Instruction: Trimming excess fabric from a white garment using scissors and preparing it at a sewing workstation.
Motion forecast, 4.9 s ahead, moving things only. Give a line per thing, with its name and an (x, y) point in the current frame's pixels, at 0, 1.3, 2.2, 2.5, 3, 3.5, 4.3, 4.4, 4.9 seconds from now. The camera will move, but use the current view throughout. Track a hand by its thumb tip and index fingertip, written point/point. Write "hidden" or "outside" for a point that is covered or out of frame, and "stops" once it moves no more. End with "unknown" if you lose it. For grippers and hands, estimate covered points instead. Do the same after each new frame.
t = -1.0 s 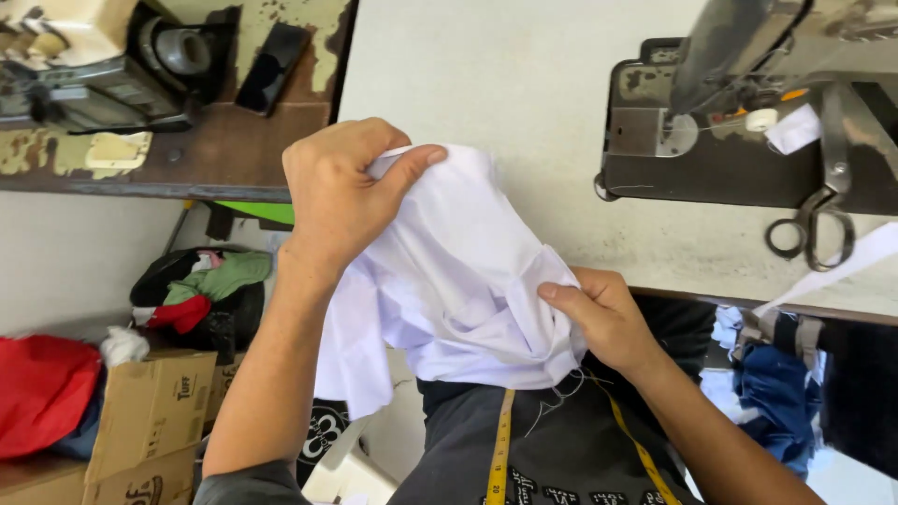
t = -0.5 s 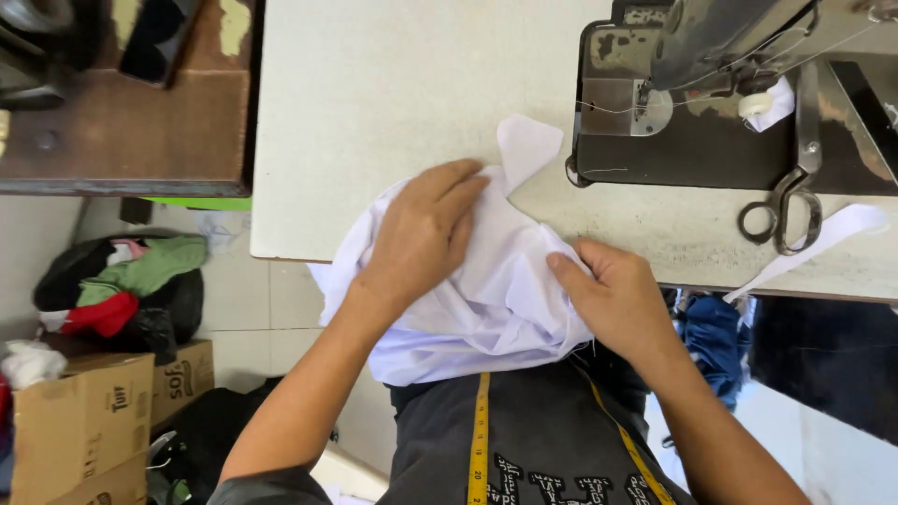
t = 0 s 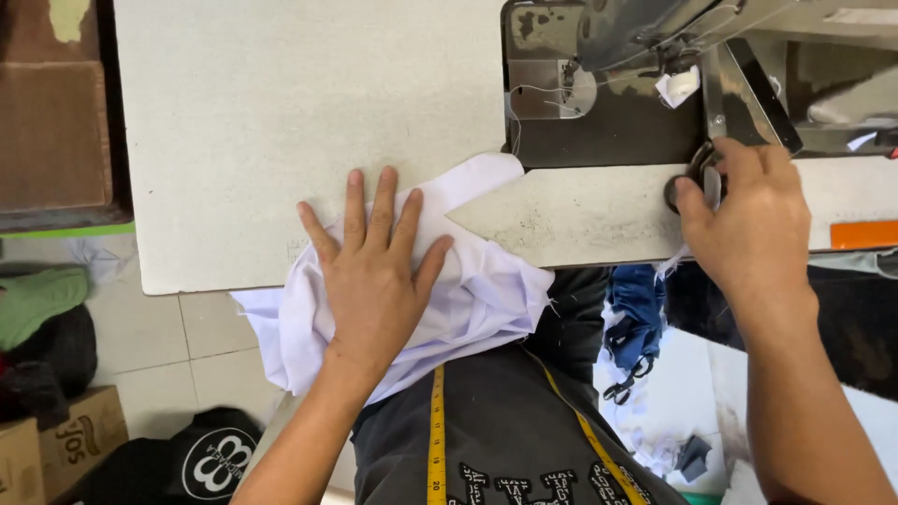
white garment: (407, 302) (334, 308) (336, 309) (335, 309) (338, 309) (366, 304) (397, 329) (395, 333) (309, 429)
metal tailor's scissors: (711, 140) (523, 297) (498, 298) (477, 286) (470, 284) (498, 252) (690, 154) (690, 143) (706, 195)
white fabric strip: (474, 180) (474, 180) (474, 180) (474, 180) (474, 180) (524, 160) hidden hidden hidden
left hand: (449, 234)/(420, 192) (420, 241)/(391, 203) (418, 245)/(391, 205) (418, 245)/(391, 204) (421, 244)/(393, 203) (432, 245)/(401, 198) (386, 236)/(381, 237) (372, 240)/(367, 238) outside
right hand: (691, 182)/(719, 145) (557, 361)/(532, 287) (533, 364)/(519, 299) (512, 352)/(500, 286) (504, 350)/(497, 283) (521, 305)/(520, 252) (667, 197)/(695, 157) (667, 181)/(692, 148) (465, 344)/(475, 295)

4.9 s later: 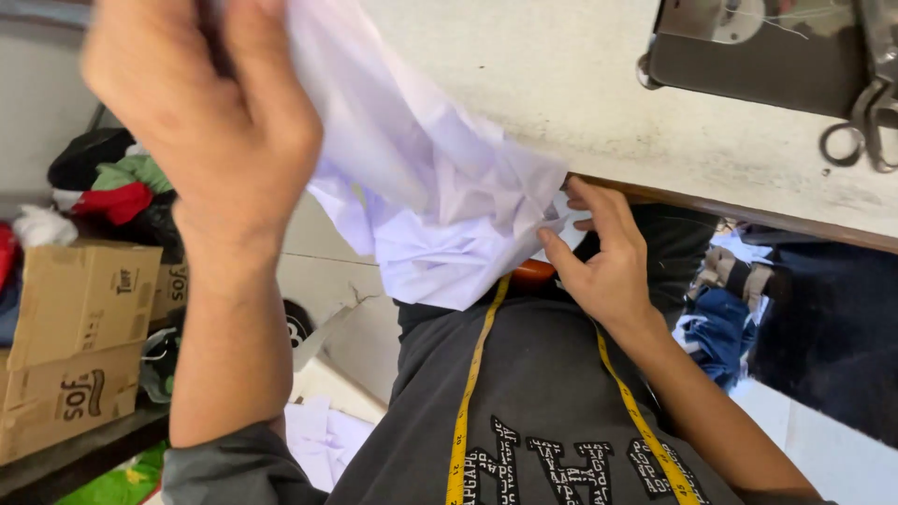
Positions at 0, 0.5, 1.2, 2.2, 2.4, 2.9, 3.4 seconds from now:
white garment: (421, 168) (308, 164) (343, 166) (298, 183) (283, 198) (122, 231) outside
left hand: outside/(232, 17) (69, 8)/(50, 21) (372, 165)/(368, 158) (290, 145)/(287, 121) (262, 151)/(270, 137) outside outside
right hand: (546, 232)/(572, 183) (436, 253)/(440, 223) (401, 146)/(389, 97) (305, 159)/(288, 62) (274, 161)/(250, 41) (177, 213)/(113, 120) (232, 65)/(203, 58)

